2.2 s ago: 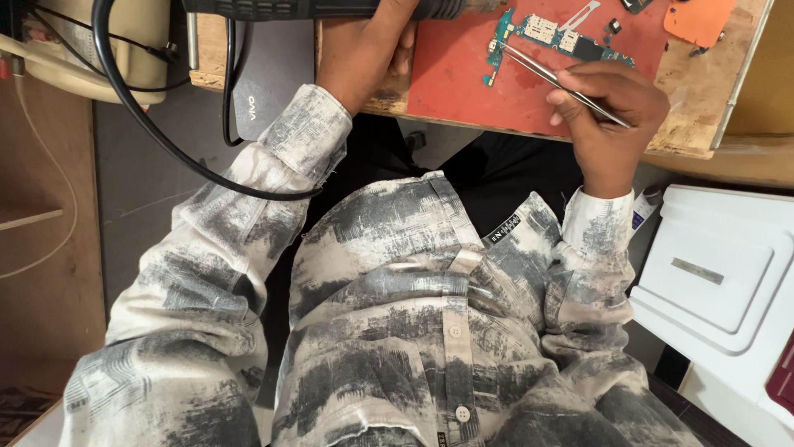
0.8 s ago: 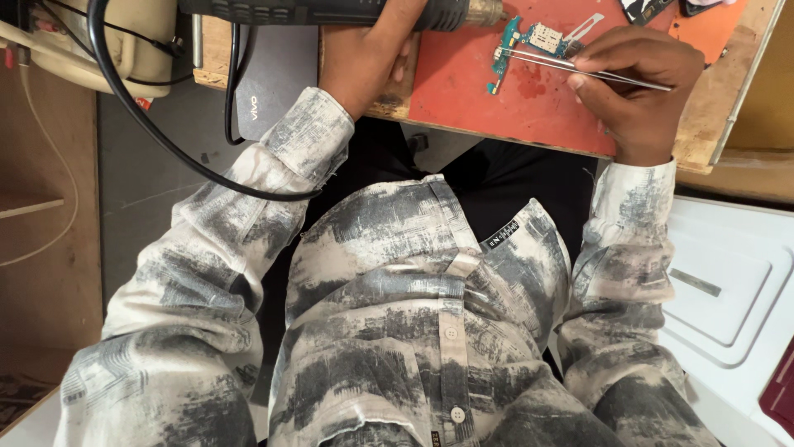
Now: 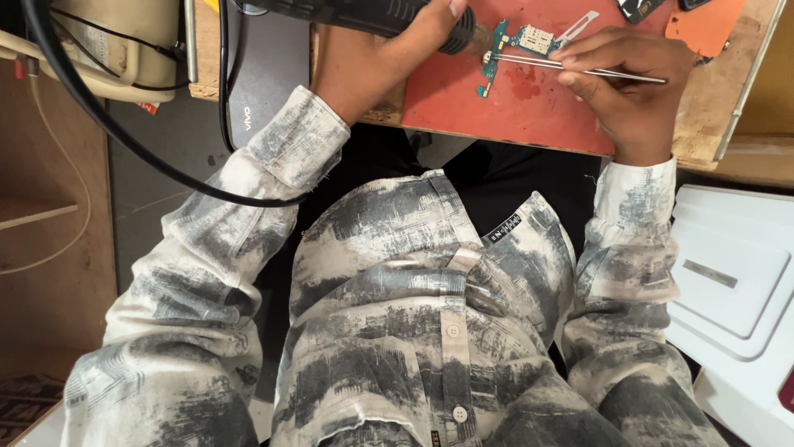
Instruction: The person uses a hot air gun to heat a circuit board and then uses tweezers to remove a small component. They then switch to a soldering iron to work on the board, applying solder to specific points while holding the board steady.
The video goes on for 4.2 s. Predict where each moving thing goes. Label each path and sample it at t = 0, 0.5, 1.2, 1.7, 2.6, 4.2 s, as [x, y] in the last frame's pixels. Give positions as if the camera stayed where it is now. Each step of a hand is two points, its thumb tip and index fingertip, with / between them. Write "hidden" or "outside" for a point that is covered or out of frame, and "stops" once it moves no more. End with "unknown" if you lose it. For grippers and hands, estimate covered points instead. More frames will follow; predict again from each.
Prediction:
black hot air gun: [354, 11] [359, 13] [360, 17] [359, 22] [365, 22] [421, 27]
left hand: [454, 6]/[445, 15] [450, 14]/[438, 19] [442, 18]/[434, 21] [443, 22]/[450, 19] [445, 16]/[434, 29] [413, 9]/[398, 21]
right hand: [559, 75]/[570, 70] [569, 67]/[580, 62] [569, 71]/[583, 70] [569, 75]/[578, 70] [563, 85]/[583, 78] [579, 71]/[581, 77]

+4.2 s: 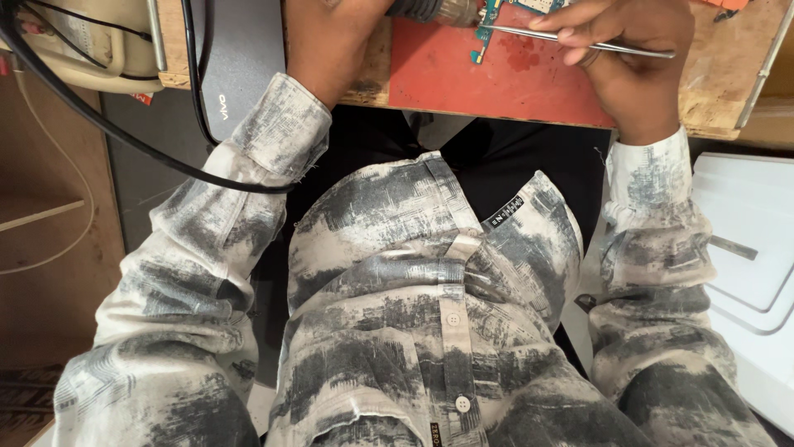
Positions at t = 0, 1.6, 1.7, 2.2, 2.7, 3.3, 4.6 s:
black hot air gun: [403, 6] [417, 8] outside outside outside [242, 29] outside
metal tweezers: [579, 41] [569, 58] [568, 54] [583, 41] outside outside outside
left hand: outside/[380, 1] outside outside outside outside/[363, 7] outside outside
right hand: [572, 45]/[575, 52] [574, 46]/[566, 64] [566, 48]/[567, 61] [564, 50]/[583, 50] outside [581, 118]/[588, 111] outside

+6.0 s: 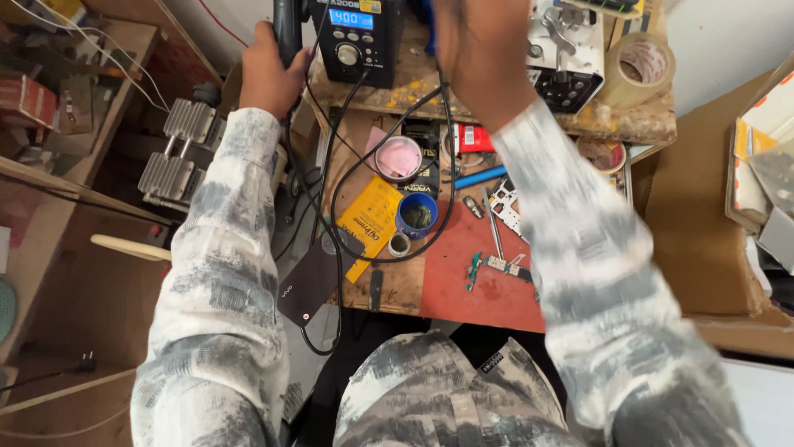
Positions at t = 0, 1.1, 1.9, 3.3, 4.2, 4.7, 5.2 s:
black hot air gun: [287, 22] [308, 87] [308, 87] hidden hidden hidden hidden
blue soldering iron: [433, 31] [488, 201] [543, 174] [434, 282] [426, 289] [432, 294] [434, 298]
left hand: [308, 47]/[277, 35] [362, 276]/[349, 257] [439, 332]/[434, 323] [410, 304]/[415, 299] [407, 304]/[406, 300] [411, 309]/[410, 303] [412, 312]/[410, 306]
right hand: outside [537, 197]/[518, 196] [589, 174]/[573, 174] [523, 268]/[522, 260] [527, 264]/[528, 259] [526, 262]/[529, 257] [535, 260]/[537, 259]

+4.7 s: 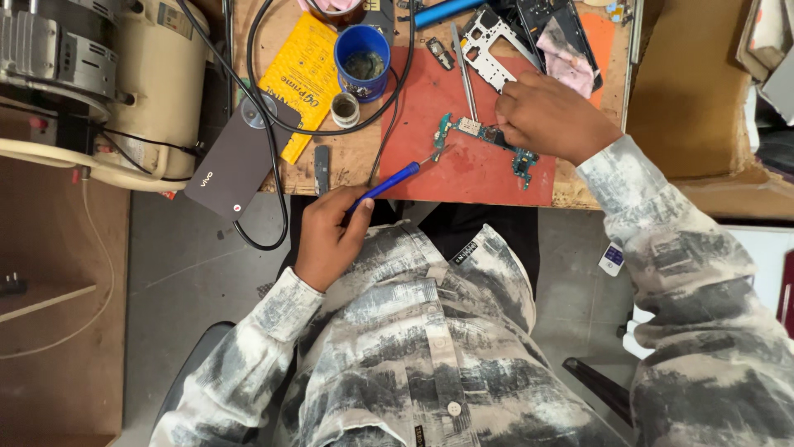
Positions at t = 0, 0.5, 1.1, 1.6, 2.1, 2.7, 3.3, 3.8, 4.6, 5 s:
green phone circuit board: [484, 132] [484, 132] [484, 132] [484, 132] [485, 140] [478, 135] [481, 136] [481, 139] [482, 114] [482, 114]
thin metal scalpel blade: [498, 127] [497, 125] [496, 128] [485, 136] [473, 143] [467, 143] stops
right hand: [508, 127]/[512, 119] [519, 123]/[522, 121] [521, 127]/[521, 125] [511, 129]/[505, 121] [502, 137]/[498, 126] [511, 158]/[496, 145] [495, 178]/[471, 155] [503, 159]/[508, 129] [508, 148]/[491, 137] [521, 157]/[504, 139]

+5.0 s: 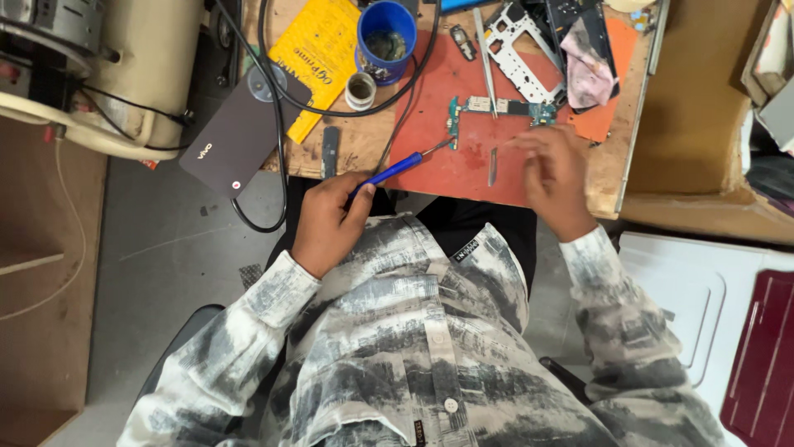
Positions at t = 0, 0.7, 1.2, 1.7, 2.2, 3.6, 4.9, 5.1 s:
blue soldering iron: [399, 166] [404, 173] [405, 180] [407, 184] [411, 186] [420, 194] [426, 196] [426, 198]
thin metal scalpel blade: [493, 165] [492, 167] [491, 165] [491, 150] [488, 168] [475, 171] [482, 169] [483, 171]
left hand: [370, 186]/[369, 181] [367, 187]/[369, 189] [362, 191]/[368, 197] [368, 194]/[371, 198] [383, 200]/[382, 188] [399, 208]/[380, 218] [407, 214]/[391, 216] [407, 215]/[392, 215]
right hand: [534, 156]/[520, 136] [505, 173]/[507, 160] [503, 168]/[507, 157] [508, 156]/[510, 146] [493, 187]/[500, 186] [481, 180]/[486, 186] [494, 180]/[495, 181] [492, 179]/[495, 185]

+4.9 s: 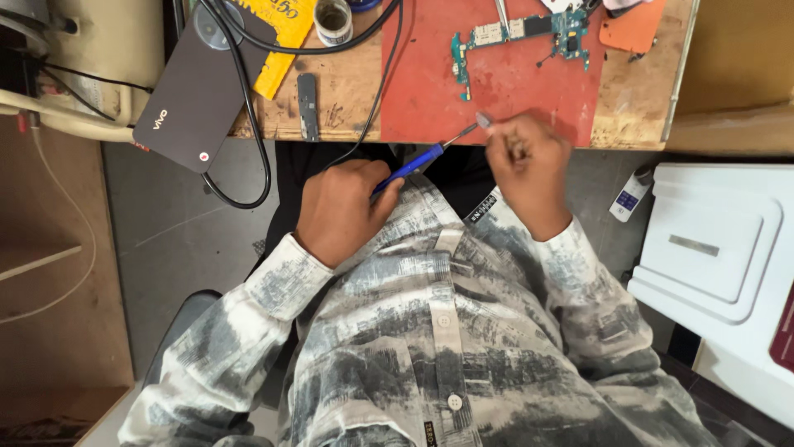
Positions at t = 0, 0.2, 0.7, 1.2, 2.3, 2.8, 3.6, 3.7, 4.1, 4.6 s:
left hand: [400, 185]/[382, 189] [400, 186]/[383, 188] [401, 187]/[386, 189] [401, 191]/[387, 191] [401, 194]/[388, 193] [401, 195]/[388, 194] [391, 190]/[390, 191] [391, 191]/[390, 192] [389, 192]/[390, 191] [385, 196]/[391, 192]

